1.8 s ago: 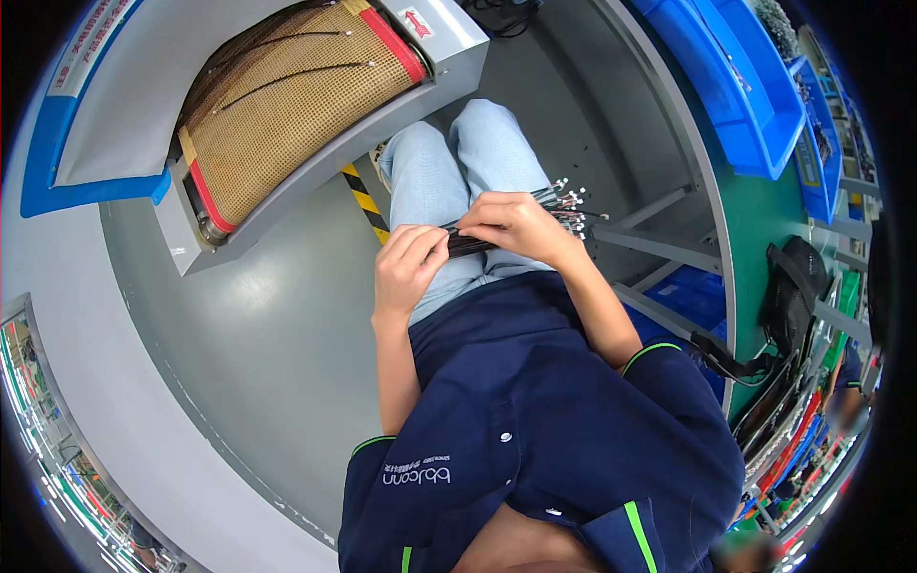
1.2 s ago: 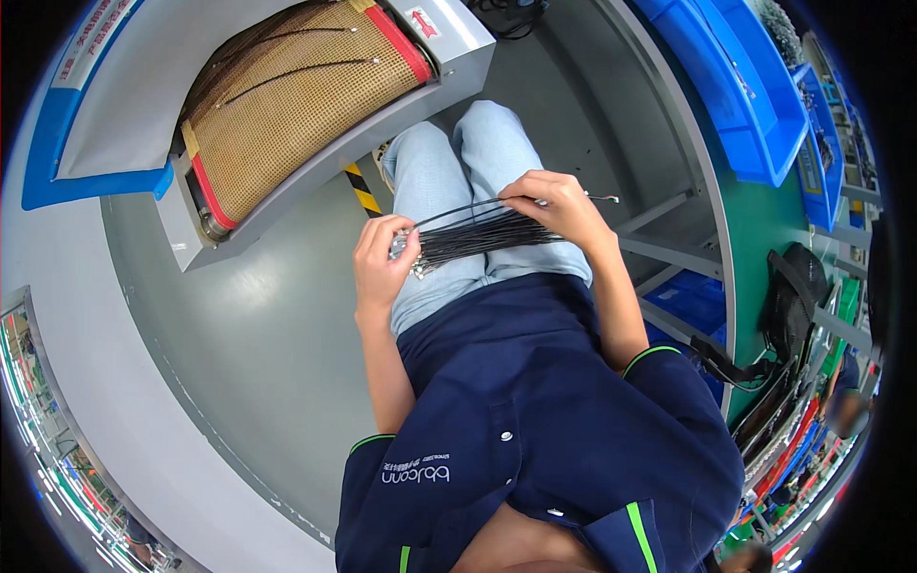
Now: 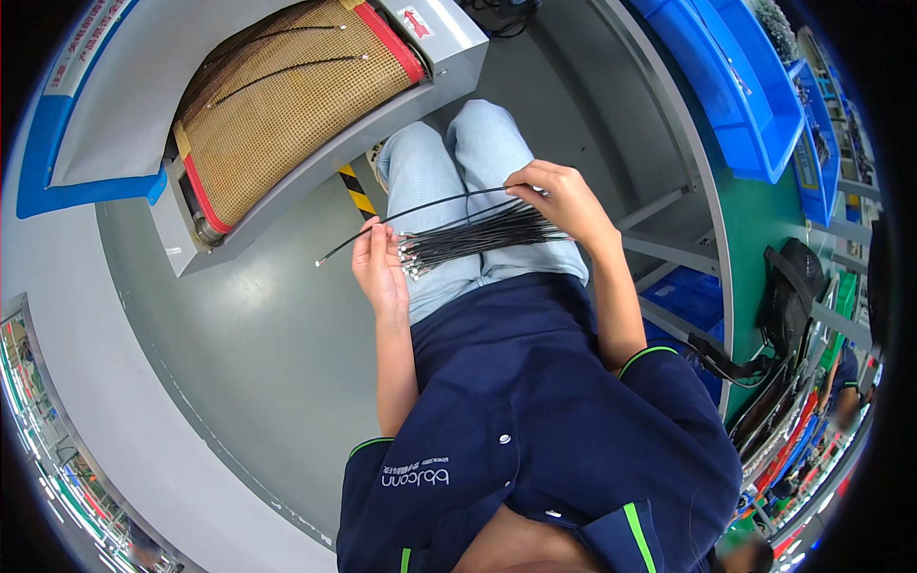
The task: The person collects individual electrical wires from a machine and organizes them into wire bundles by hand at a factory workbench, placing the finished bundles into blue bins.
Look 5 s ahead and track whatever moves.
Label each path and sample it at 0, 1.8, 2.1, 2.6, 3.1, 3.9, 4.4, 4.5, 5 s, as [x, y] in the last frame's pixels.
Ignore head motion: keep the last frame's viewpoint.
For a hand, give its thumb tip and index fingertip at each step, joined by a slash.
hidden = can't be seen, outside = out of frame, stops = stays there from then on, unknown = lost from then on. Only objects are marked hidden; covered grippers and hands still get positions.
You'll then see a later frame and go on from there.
black wire with metal connectors: [434, 202] [415, 148] [272, 90] [266, 77] [298, 73] stops
left hand: [375, 226]/[373, 215] [417, 236]/[411, 220] [441, 255]/[440, 236] [437, 248]/[436, 234] [442, 245]/[438, 239] [427, 248]/[426, 240] [439, 246]/[436, 237] stops
right hand: [512, 189]/[512, 182] [459, 151]/[462, 142] [363, 76]/[366, 72] [342, 61]/[346, 55] [453, 200]/[453, 188] [500, 230]/[495, 219] [468, 238]/[462, 229] [462, 241]/[458, 233] [457, 239]/[458, 230]

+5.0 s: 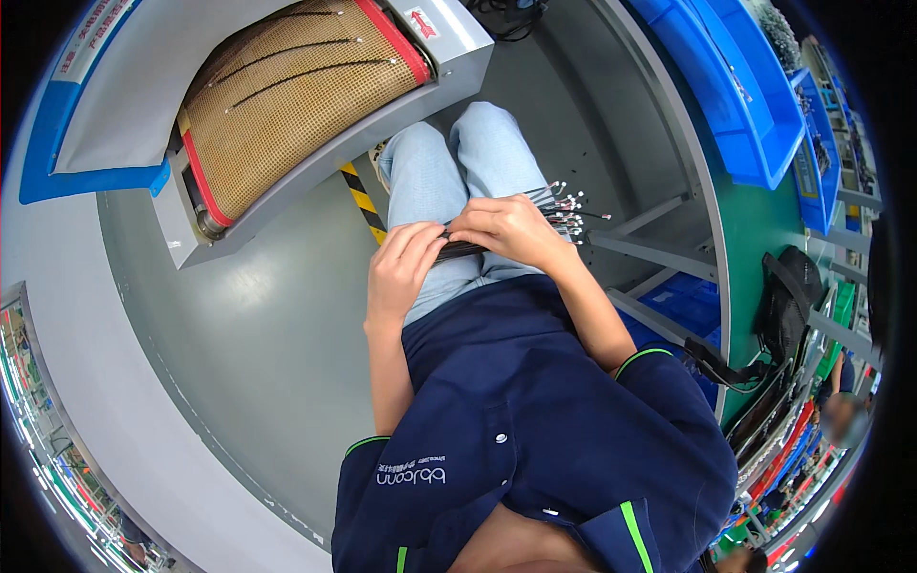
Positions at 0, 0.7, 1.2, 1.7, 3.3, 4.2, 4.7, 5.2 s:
black wire with metal connectors: [494, 219] [489, 216] [488, 198] [453, 210] [417, 208] [419, 206] [412, 199] [325, 104]
left hand: [441, 239]/[437, 229] [435, 239]/[434, 232] [406, 233]/[398, 221] [433, 216]/[430, 200] [362, 227]/[362, 218] unknown
right hand: [457, 237]/[458, 228] [467, 231]/[465, 222] [499, 201]/[497, 193] [461, 213]/[459, 203] [501, 195]/[501, 189] [502, 198]/[503, 187] [478, 189]/[478, 181] [407, 96]/[407, 88]

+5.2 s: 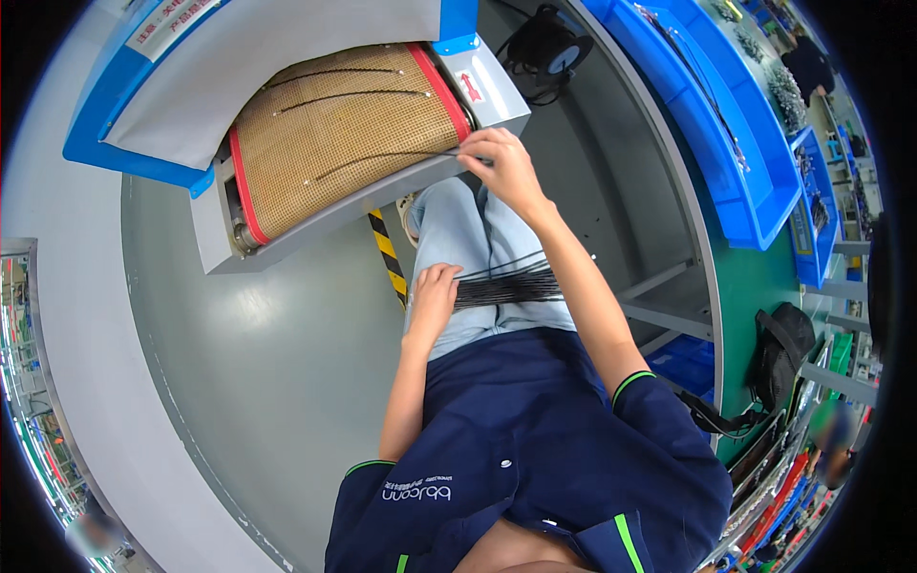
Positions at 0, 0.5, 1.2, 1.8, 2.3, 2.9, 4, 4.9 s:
black wire with metal connectors: [396, 153] [358, 110] [390, 115] stops
black wire with metal connectors: hidden hidden [514, 258] [528, 263] [511, 270] [513, 263] [473, 254] [458, 249]
left hand: [455, 282]/[458, 266] [457, 283]/[459, 273] [464, 267]/[462, 262] [479, 275]/[477, 268] [480, 279]/[477, 270] [475, 275]/[476, 268] [449, 259]/[449, 248] [412, 259]/[413, 251]
right hand: [463, 159]/[463, 153] [424, 112]/[426, 109] [527, 261]/[520, 253] [503, 269]/[500, 262] [496, 274]/[496, 268] [499, 270]/[499, 263] [507, 258]/[505, 250] [522, 243]/[523, 239]

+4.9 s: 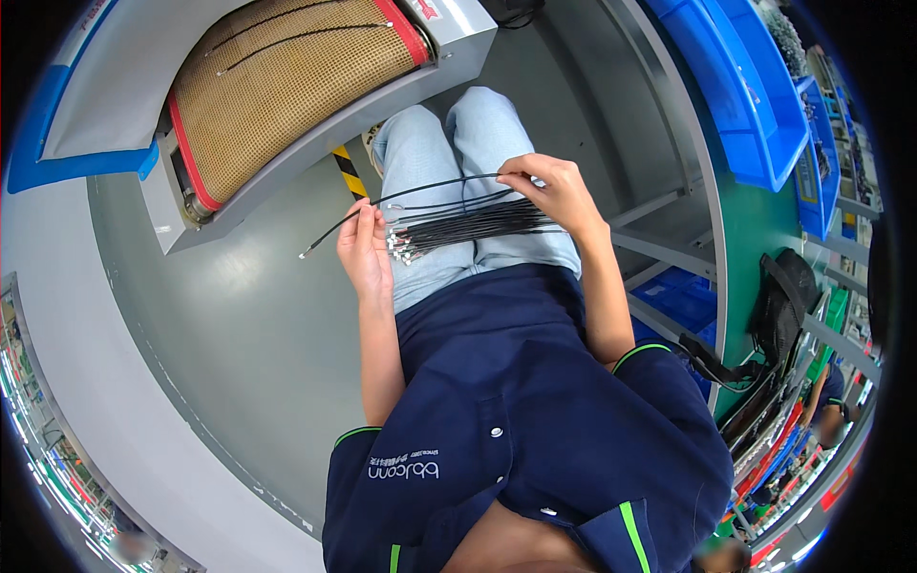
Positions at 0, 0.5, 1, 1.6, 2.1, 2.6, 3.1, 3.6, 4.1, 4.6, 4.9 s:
black wire with metal connectors: [418, 189] [415, 191] [414, 193] [411, 192] [394, 119] [281, 51] [291, 46] stops
black wire with metal connectors: hidden hidden hidden hidden hidden hidden [473, 204] [468, 183] [478, 200] [484, 206] [474, 202]
left hand: [361, 208]/[361, 197] [360, 209]/[361, 197] [361, 212]/[362, 201] [360, 208]/[361, 197] [403, 215]/[407, 198] [398, 219]/[391, 204] [400, 221]/[394, 212] [388, 204]/[384, 202] [393, 235]/[393, 230] [434, 226]/[431, 221] [439, 227]/[436, 222]
right hand: [502, 176]/[502, 171] [501, 182]/[504, 177] [500, 184]/[503, 180] [485, 186]/[488, 172] [450, 120]/[456, 110] [355, 42]/[360, 37] [416, 130]/[415, 120] [501, 186]/[495, 176] [508, 194]/[505, 186] [472, 211]/[464, 200] [459, 219]/[455, 211]

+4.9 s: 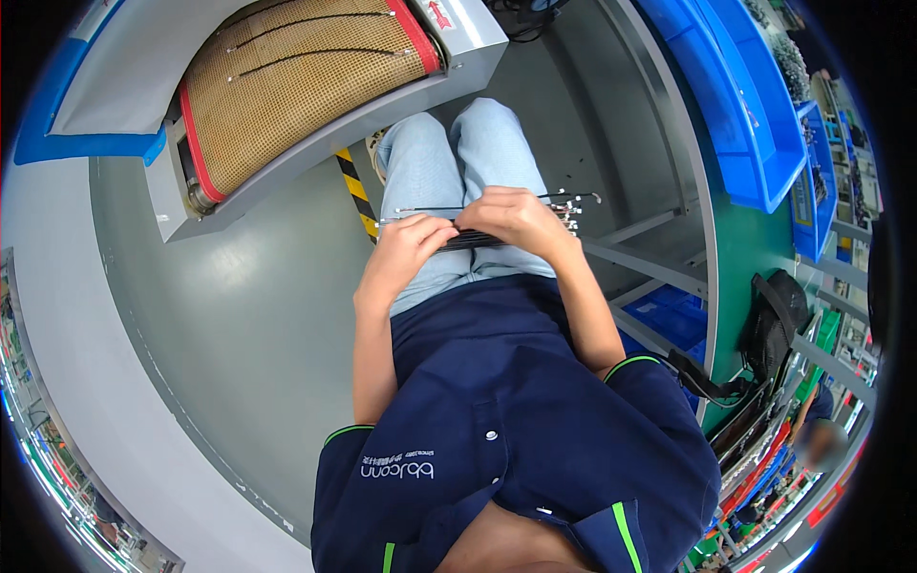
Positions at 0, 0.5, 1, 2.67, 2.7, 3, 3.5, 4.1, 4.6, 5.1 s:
black wire with metal connectors: [484, 209] [474, 217] [473, 218] [453, 198] [454, 198] [440, 196] stops
left hand: [450, 231]/[447, 227] [445, 226]/[441, 216] [443, 226]/[441, 220] [405, 209]/[408, 198] [407, 209]/[410, 198] [391, 209]/[393, 198] stops
right hand: [470, 224]/[467, 217] [462, 224]/[461, 214] [463, 224]/[464, 215] [498, 203]/[498, 192] [497, 203]/[496, 192] [513, 194]/[514, 187] [521, 192]/[519, 181] [519, 193]/[516, 181] [521, 199]/[516, 187] [521, 195]/[525, 190]

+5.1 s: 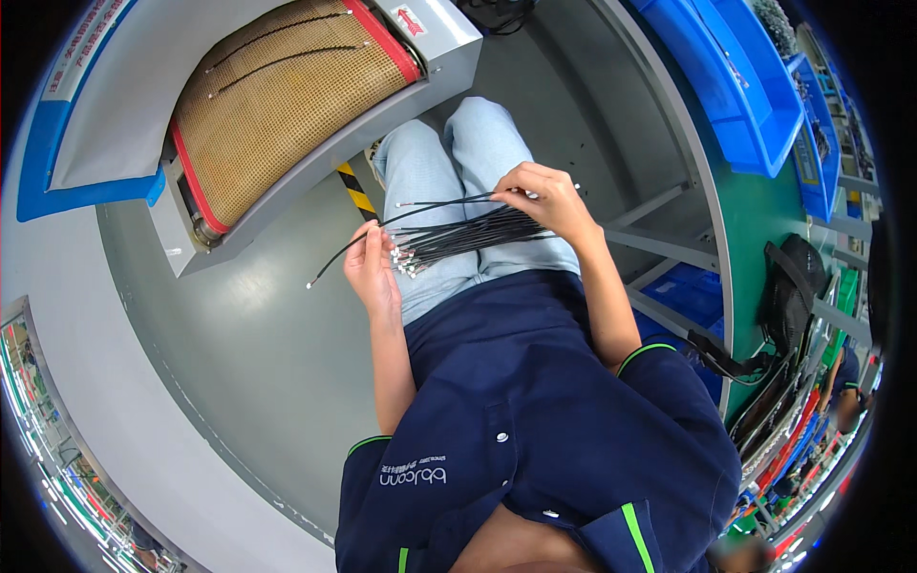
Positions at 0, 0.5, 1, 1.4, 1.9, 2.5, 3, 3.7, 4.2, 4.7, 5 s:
black wire with metal connectors: [417, 211] [415, 212] [413, 211] [424, 157] [285, 73] [297, 70] stops
left hand: [371, 229]/[371, 217] [372, 227]/[371, 216] [373, 227]/[373, 216] [395, 211]/[388, 192] [408, 223]/[403, 215] [399, 220]/[395, 218] [386, 228]/[386, 223] [390, 230]/[396, 227] [407, 238]/[416, 237] [440, 236]/[451, 237] [425, 231]/[433, 228]
right hand: [498, 195]/[502, 190] [503, 205]/[504, 198] [483, 203]/[483, 190] [465, 155]/[470, 149] [364, 66]/[369, 59] [423, 140]/[425, 128] [514, 201]/[507, 192] [511, 186]/[500, 181] [517, 183]/[507, 175] [493, 206]/[479, 200] [482, 210]/[475, 205]

